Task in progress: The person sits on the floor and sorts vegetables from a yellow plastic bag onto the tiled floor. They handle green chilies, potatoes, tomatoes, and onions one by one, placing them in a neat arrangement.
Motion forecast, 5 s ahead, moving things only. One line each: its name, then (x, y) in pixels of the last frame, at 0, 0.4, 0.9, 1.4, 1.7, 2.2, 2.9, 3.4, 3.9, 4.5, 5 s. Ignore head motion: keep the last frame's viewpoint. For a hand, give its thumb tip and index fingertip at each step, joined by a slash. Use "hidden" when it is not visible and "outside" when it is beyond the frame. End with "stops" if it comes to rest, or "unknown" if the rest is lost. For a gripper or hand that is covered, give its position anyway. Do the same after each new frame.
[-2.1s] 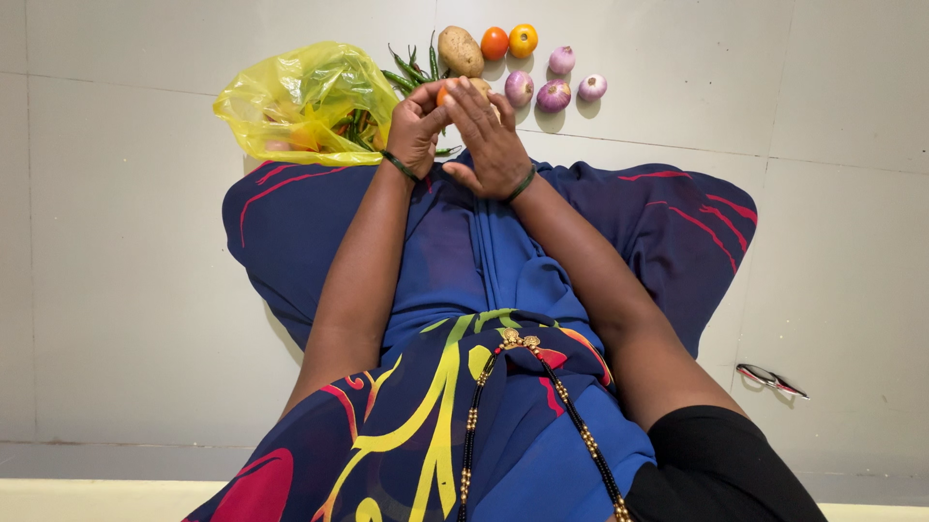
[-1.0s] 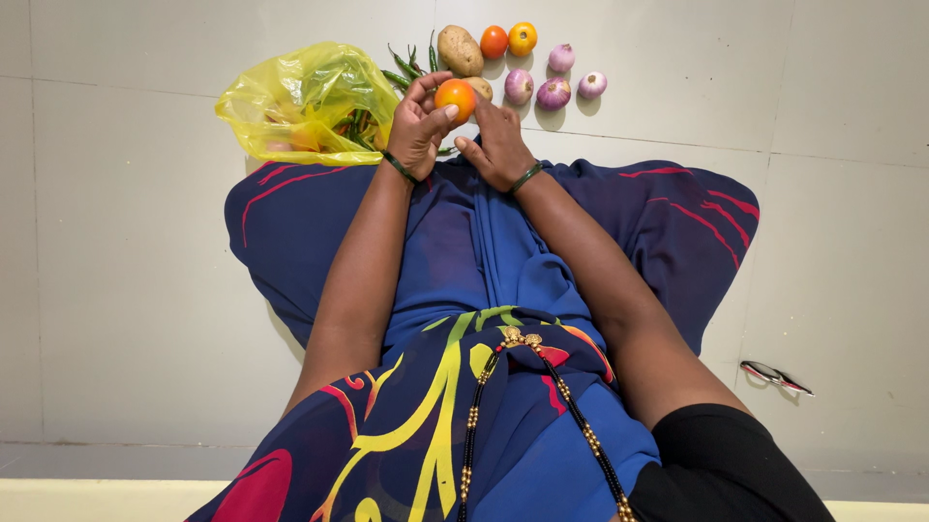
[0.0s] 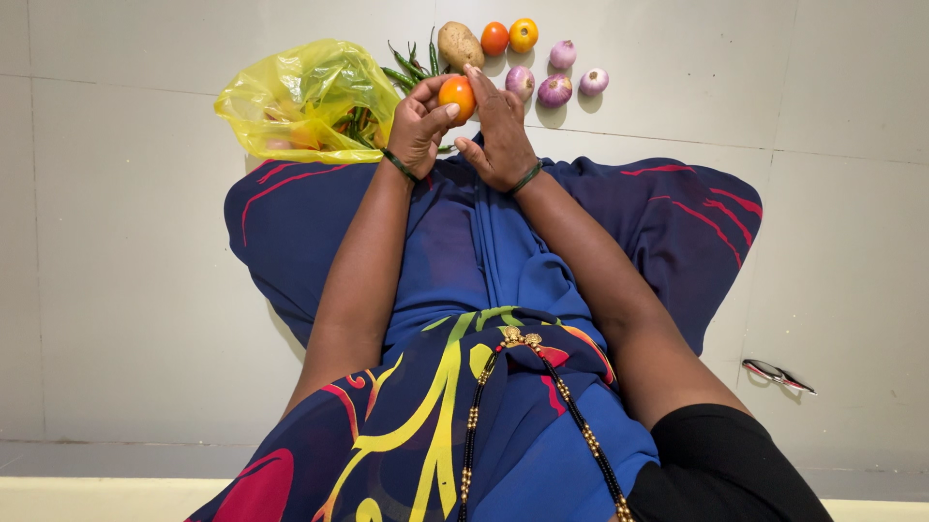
red-orange tomato: (456, 97) (453, 96) (451, 93) (459, 100) (458, 99) (450, 92) (459, 98) (467, 105) (562, 23) (566, 26) (565, 18)
left hand: (453, 108)/(454, 79) (450, 107)/(446, 78) (451, 103)/(448, 81) (454, 109)/(453, 83) (453, 108)/(452, 79) (451, 103)/(448, 81) (452, 106)/(451, 88) (459, 105)/(458, 98) (438, 83)/(440, 89) (446, 79)/(446, 86) (341, 97)/(333, 110)
right hand: (456, 142)/(475, 72) (456, 139)/(472, 76) (449, 152)/(459, 88) (456, 139)/(477, 73) (459, 138)/(478, 75) (450, 154)/(461, 86) (460, 135)/(478, 73) (463, 130)/(474, 78) (548, 48)/(575, 5) (551, 41)/(562, 8) (554, 37)/(571, 4)

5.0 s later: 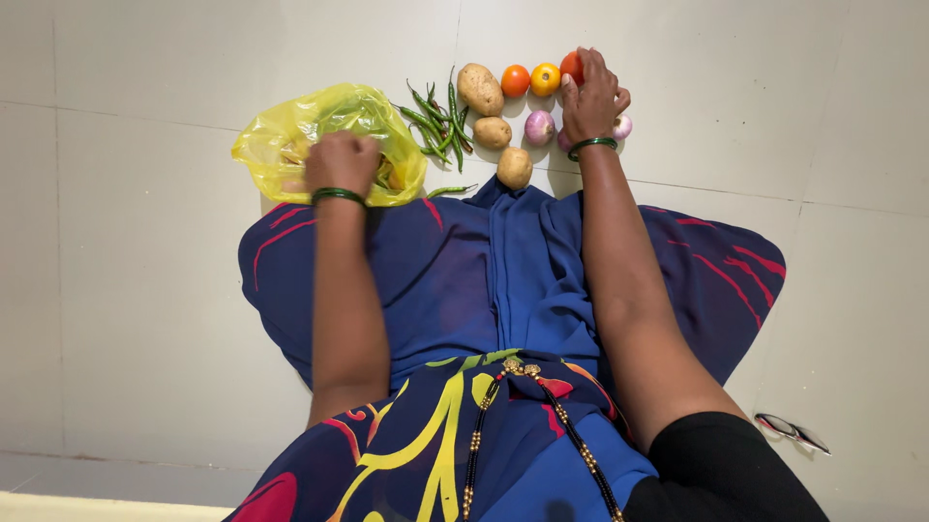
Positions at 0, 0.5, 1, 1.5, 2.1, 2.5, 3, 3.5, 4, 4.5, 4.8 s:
red chili: hidden hidden hidden hidden hidden (475, 147) (485, 141) (494, 142) (500, 139) (500, 130) (496, 155)
left hand: (365, 139)/(358, 151) (391, 160)/(392, 148) (394, 165)/(361, 132) (372, 151)/(367, 146) (406, 125)/(397, 140) (473, 144)/(475, 161) (469, 144)/(476, 152) (475, 159)/(480, 153) (482, 166)/(481, 159) stops
right hand: (565, 81)/(581, 52) (558, 84)/(584, 43) (498, 142)/(501, 108) (484, 167)/(477, 144) (469, 160)/(475, 126) (480, 150)/(477, 144) (502, 129)/(502, 126) (513, 124)/(511, 116) (500, 136)/(511, 111) (492, 141)/(488, 143) (507, 126)/(498, 132)

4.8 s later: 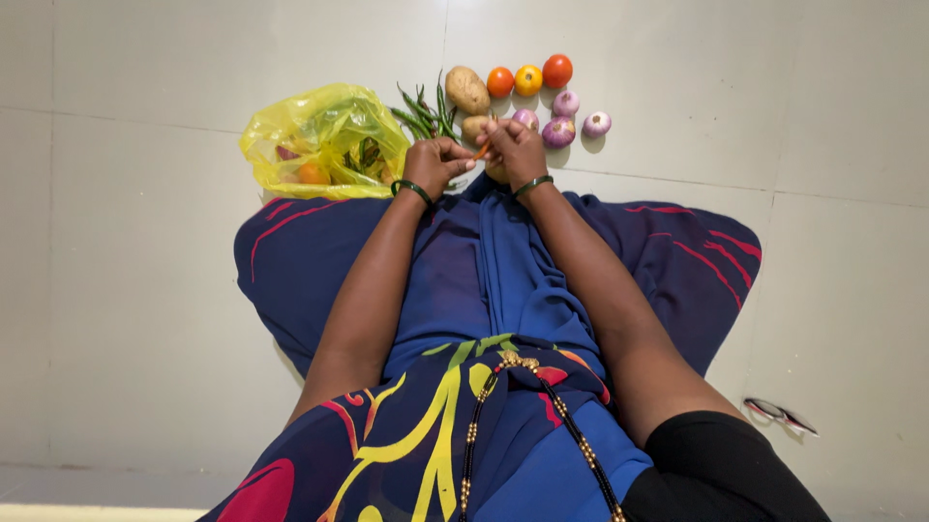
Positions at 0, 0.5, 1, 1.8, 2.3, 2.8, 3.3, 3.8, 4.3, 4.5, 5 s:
red chili: (483, 149) (486, 152) (470, 136) (486, 98) stops
green chili: hidden hidden hidden hidden hidden hidden (465, 105) (488, 129) (492, 131) stops
left hand: (472, 165)/(467, 159) (473, 170)/(468, 164) (440, 147)/(431, 135) (429, 150)/(406, 131) (415, 146)/(388, 132) (384, 136)/(385, 133) (449, 125)/(446, 115) (480, 137)/(483, 129) (474, 137)/(474, 133) (471, 136)/(471, 133) (482, 141)/(481, 137)
right hand: (493, 124)/(485, 129) (499, 121)/(491, 125) (489, 137)/(489, 131) (494, 137)/(493, 98) (496, 144)/(487, 105) (496, 142)/(484, 113) (484, 148)/(501, 93) (501, 126)/(504, 114) (497, 133)/(499, 122) (501, 131)/(504, 119) (496, 139)/(497, 127)

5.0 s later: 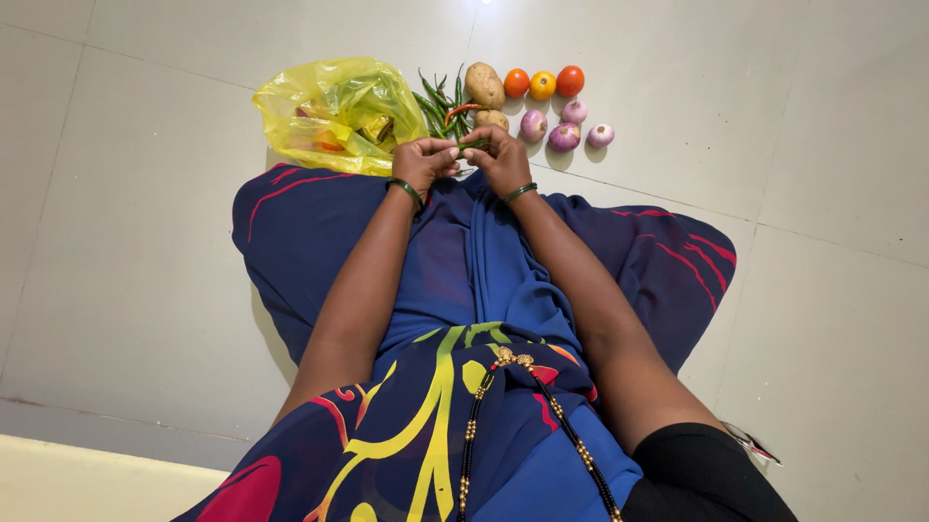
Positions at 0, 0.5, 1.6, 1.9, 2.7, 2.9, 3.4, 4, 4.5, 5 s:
green chili: (467, 145) (465, 142) (465, 141) (463, 144) (463, 145) (463, 148) (465, 143) (467, 148) (468, 146) (464, 174)
left hand: (454, 150)/(454, 146) (452, 148)/(450, 141) (451, 148)/(449, 141) (453, 150)/(450, 143) (452, 149)/(449, 143) (453, 152)/(453, 147) (449, 148)/(448, 141) (456, 156)/(454, 149) (455, 154)/(456, 147) (461, 172)/(460, 169)
right hand: (467, 151)/(470, 138) (475, 140)/(478, 129) (478, 137)/(481, 130) (475, 141)/(477, 132) (474, 143)/(476, 134) (468, 150)/(469, 140) (474, 145)/(477, 135) (467, 155)/(467, 145) (466, 154)/(468, 135) (469, 165)/(468, 166)

